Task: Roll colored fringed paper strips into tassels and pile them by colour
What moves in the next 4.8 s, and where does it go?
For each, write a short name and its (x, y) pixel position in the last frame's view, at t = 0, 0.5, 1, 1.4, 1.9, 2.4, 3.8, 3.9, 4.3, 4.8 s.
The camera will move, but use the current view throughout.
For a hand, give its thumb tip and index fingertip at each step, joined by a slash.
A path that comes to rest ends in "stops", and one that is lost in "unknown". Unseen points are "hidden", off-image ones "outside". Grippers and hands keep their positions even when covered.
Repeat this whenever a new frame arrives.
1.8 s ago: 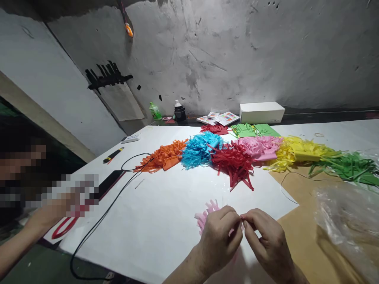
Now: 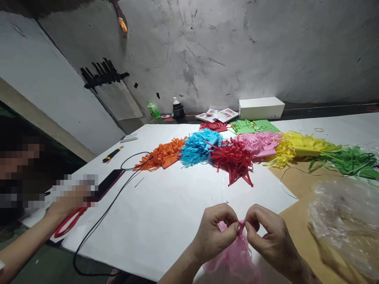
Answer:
pink fringed paper tassel: (235, 252) (227, 244) (225, 252) (233, 257) (238, 258) (226, 265) (250, 191) (253, 185) (254, 176) (254, 176)
left hand: (238, 225)/(238, 230) (230, 214)/(228, 217) (235, 224)/(231, 224) (244, 233)/(237, 232) (245, 230)/(242, 231) (250, 231)/(242, 235) (239, 211)/(240, 216) (236, 209)/(238, 215) (236, 191)/(239, 196) (240, 188)/(242, 192)
right hand: (249, 221)/(251, 232) (256, 213)/(258, 224) (239, 222)/(237, 230) (244, 227)/(243, 237) (249, 230)/(247, 233) (248, 223)/(250, 234) (275, 158)/(275, 166) (276, 148)/(276, 155) (265, 155)/(262, 155) (268, 141)/(267, 145)

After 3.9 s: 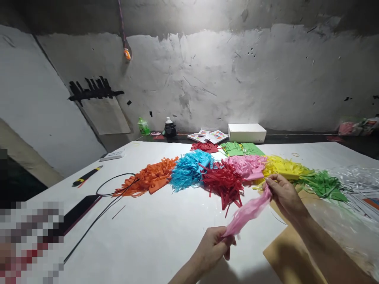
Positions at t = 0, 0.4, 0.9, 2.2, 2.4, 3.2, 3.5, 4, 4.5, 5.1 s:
pink fringed paper tassel: (248, 213) (248, 202) stops
pink fringed paper tassel: hidden hidden (249, 164) (210, 255) (213, 260) (214, 243) (213, 237) (212, 224) (199, 251) (194, 260)
left hand: (232, 242)/(235, 248) (231, 220)/(234, 225) (235, 215)/(236, 220) (209, 258)/(216, 263) (212, 256)/(220, 262) (198, 233)/(209, 227) (204, 229)/(205, 224) (188, 226)/(197, 222) unknown
right hand: (265, 176)/(266, 182) (255, 179)/(252, 178) (257, 165)/(256, 168) (215, 258)/(214, 257) (216, 262)/(212, 263) (231, 223)/(223, 224) (220, 219)/(222, 217) (234, 211)/(229, 213) (239, 257)/(218, 246) (213, 250)/(208, 249)

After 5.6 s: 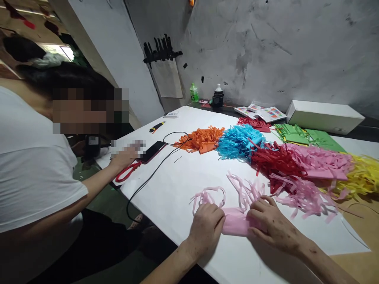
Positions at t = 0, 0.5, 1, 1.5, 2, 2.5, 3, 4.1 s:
pink fringed paper tassel: (235, 222) (231, 217) (232, 217) (235, 216) (240, 224) (247, 220) (246, 215) (242, 219)
left hand: (220, 216)/(221, 224) (218, 214)/(221, 221) (214, 212)/(218, 218) (229, 213)/(231, 206) (235, 221)/(232, 229) (237, 221)/(234, 225) (234, 225)/(229, 213) (232, 221)/(217, 221)
right hand: (251, 226)/(251, 223) (243, 217)/(238, 210) (247, 211)/(244, 212) (247, 211)/(245, 214) (248, 220)/(252, 219) (257, 222)/(253, 215) (259, 213)/(256, 213) (269, 216)/(266, 220)

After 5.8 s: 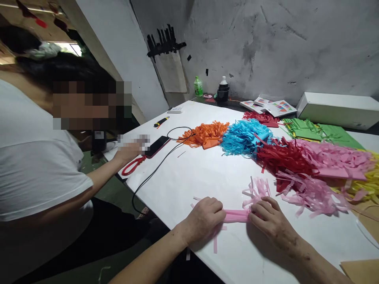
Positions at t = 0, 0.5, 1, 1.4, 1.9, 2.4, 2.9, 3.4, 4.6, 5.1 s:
left hand: (217, 216)/(219, 222) (228, 231)/(224, 229) (224, 213)/(224, 222) (222, 210)/(222, 219) (224, 211)/(224, 217) (221, 216)/(223, 224) (223, 222)/(221, 227) (226, 215)/(227, 221) (228, 218)/(229, 223) (230, 219)/(231, 223)
right hand: (256, 214)/(249, 220) (257, 221)/(251, 225) (255, 213)/(255, 219) (254, 211)/(256, 218) (255, 212)/(248, 216) (259, 214)/(256, 224) (257, 217)/(257, 229) (253, 214)/(250, 221) (250, 216)/(247, 222) (246, 215)/(244, 222)

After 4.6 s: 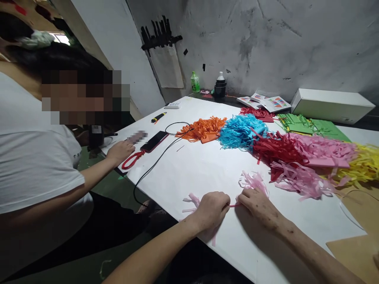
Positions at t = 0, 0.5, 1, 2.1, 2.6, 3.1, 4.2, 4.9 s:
pink fringed paper tassel: (233, 206) (234, 202) (249, 217) (293, 245) (299, 232) (304, 221) (281, 238) (286, 238)
left hand: (226, 204)/(227, 209) (228, 204)/(228, 208) (259, 195)/(255, 193) outside outside outside (289, 201)/(281, 199) (291, 204)/(283, 202)
right hand: (246, 202)/(243, 208) (242, 201)/(241, 206) (260, 187)/(260, 189) (296, 221)/(293, 230) unknown

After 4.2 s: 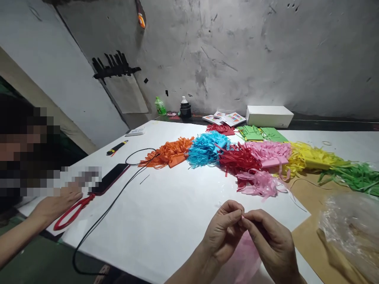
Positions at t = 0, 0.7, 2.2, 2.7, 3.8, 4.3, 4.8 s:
pink fringed paper tassel: (242, 256) (246, 253) (240, 264) (239, 276) (234, 270) (238, 274) (244, 273)
left hand: (243, 213)/(239, 212) (247, 215)/(242, 214) (246, 224)/(241, 217) (249, 233)/(245, 237) (249, 232)/(247, 237) (251, 231)/(249, 236) (271, 241)/(262, 239)
right hand: (246, 223)/(241, 222) (254, 223)/(246, 218) (249, 220)/(247, 226) (256, 223)/(256, 234) (251, 229)/(253, 237) (253, 228)/(257, 236) (263, 227)/(267, 238)

